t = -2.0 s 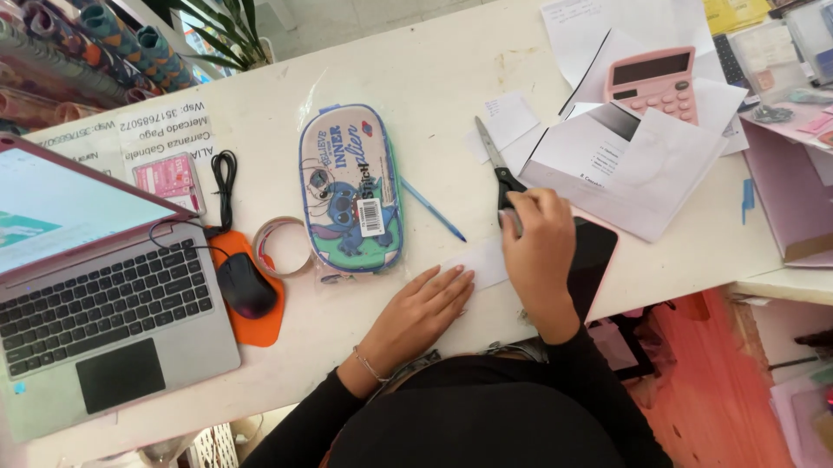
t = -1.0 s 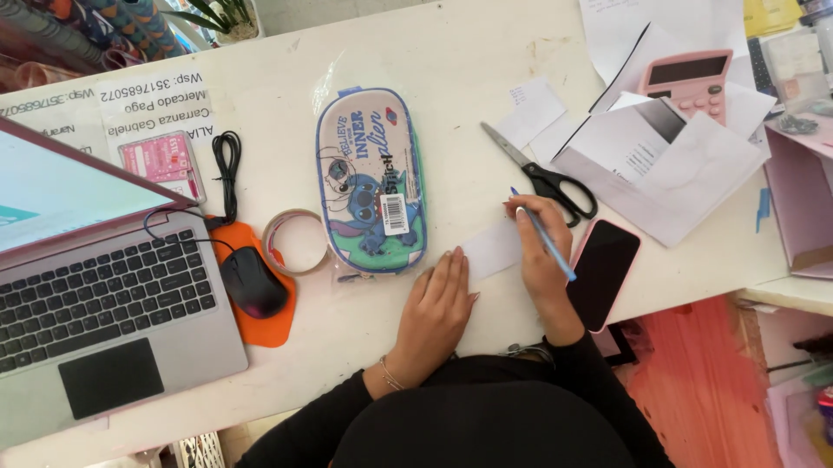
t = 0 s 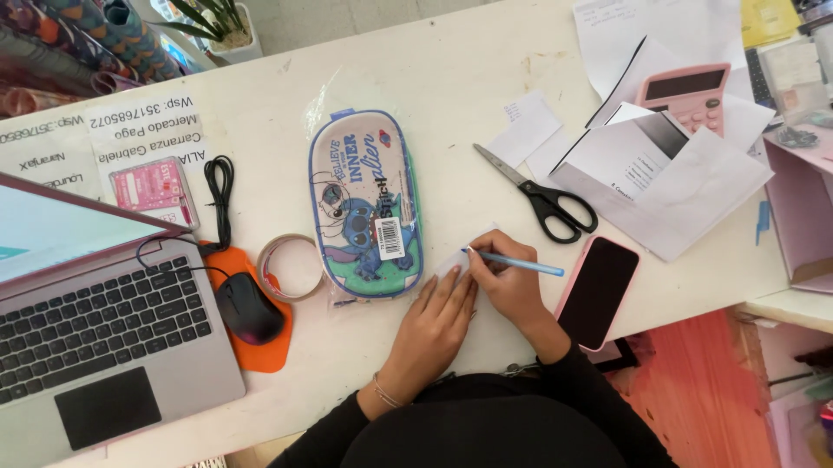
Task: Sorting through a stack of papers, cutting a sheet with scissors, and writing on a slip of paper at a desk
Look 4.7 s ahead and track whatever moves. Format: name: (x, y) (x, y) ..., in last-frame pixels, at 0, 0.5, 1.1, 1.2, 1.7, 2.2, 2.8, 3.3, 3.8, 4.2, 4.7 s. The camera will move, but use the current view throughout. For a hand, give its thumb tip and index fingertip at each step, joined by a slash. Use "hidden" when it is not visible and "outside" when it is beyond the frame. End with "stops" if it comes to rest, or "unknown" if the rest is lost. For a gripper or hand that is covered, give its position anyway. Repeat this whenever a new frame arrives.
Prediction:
blue ballpoint pen: (514, 261) (519, 251) (514, 256) (511, 256) (511, 255) (508, 249) (544, 248) (531, 264) (507, 258) (500, 266) (499, 266)
white slip of paper: (462, 257) (454, 271) (449, 277) (448, 278) (452, 260) (450, 247) (470, 250) (464, 264) (461, 254) (467, 246) (467, 243)
left hand: (461, 308)/(476, 279) (465, 332)/(469, 295) (463, 339)/(458, 294) (462, 339)/(456, 295) (461, 327)/(463, 281) (455, 312)/(459, 270) (449, 303)/(457, 276) (454, 317)/(463, 289) (451, 310)/(458, 284) (448, 297)/(458, 280) (447, 288)/(455, 277)
right hand: (471, 249)/(472, 255) (473, 242)/(471, 248) (469, 244)/(468, 253) (466, 244)/(466, 252) (467, 242)/(464, 244) (467, 234)/(464, 235) (502, 221)/(503, 231) (483, 234)/(487, 234) (464, 253)/(465, 250) (456, 253)/(458, 251) (454, 252)/(456, 251)

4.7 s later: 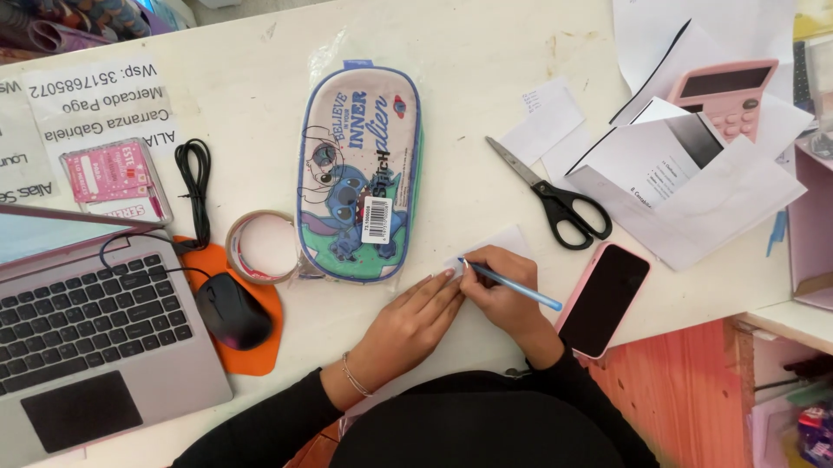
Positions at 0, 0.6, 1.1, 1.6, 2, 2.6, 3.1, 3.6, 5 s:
right hand: (462, 263)/(463, 261) (464, 263)/(463, 263) (463, 261)/(461, 261) (461, 263)/(459, 263) (467, 261)/(464, 263) (469, 262)/(468, 263) (468, 259)/(467, 260) (474, 257)/(472, 262) (481, 251)/(478, 258)

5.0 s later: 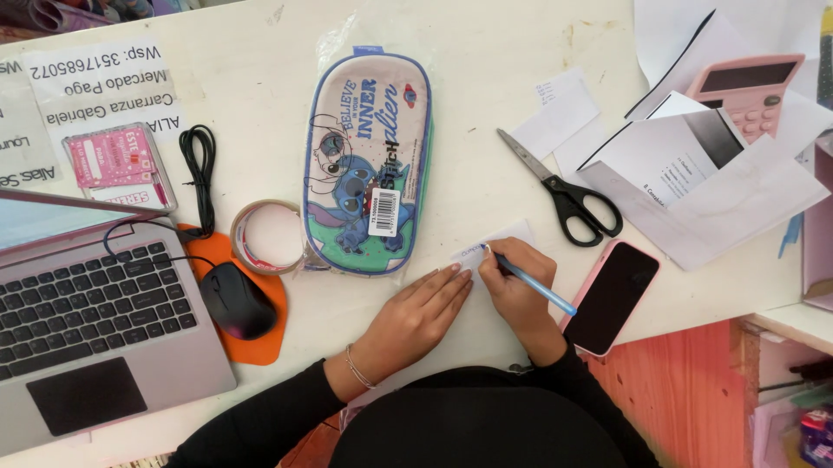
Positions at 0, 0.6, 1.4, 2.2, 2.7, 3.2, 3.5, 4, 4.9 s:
blue ballpoint pen: (528, 279) (529, 278) (533, 277) (548, 272) (535, 272) (524, 276) (524, 276) (524, 275) (531, 272)
white slip of paper: (484, 251) (483, 251) (484, 251) (485, 253) (472, 258) stops
right hand: (489, 246)/(485, 253) (490, 246)/(490, 253) (496, 242)/(494, 250) (504, 240)/(504, 247) (489, 247)/(488, 250) (479, 250)/(478, 252) (480, 249)/(478, 252) (480, 247)/(479, 250) (490, 245)/(488, 252)

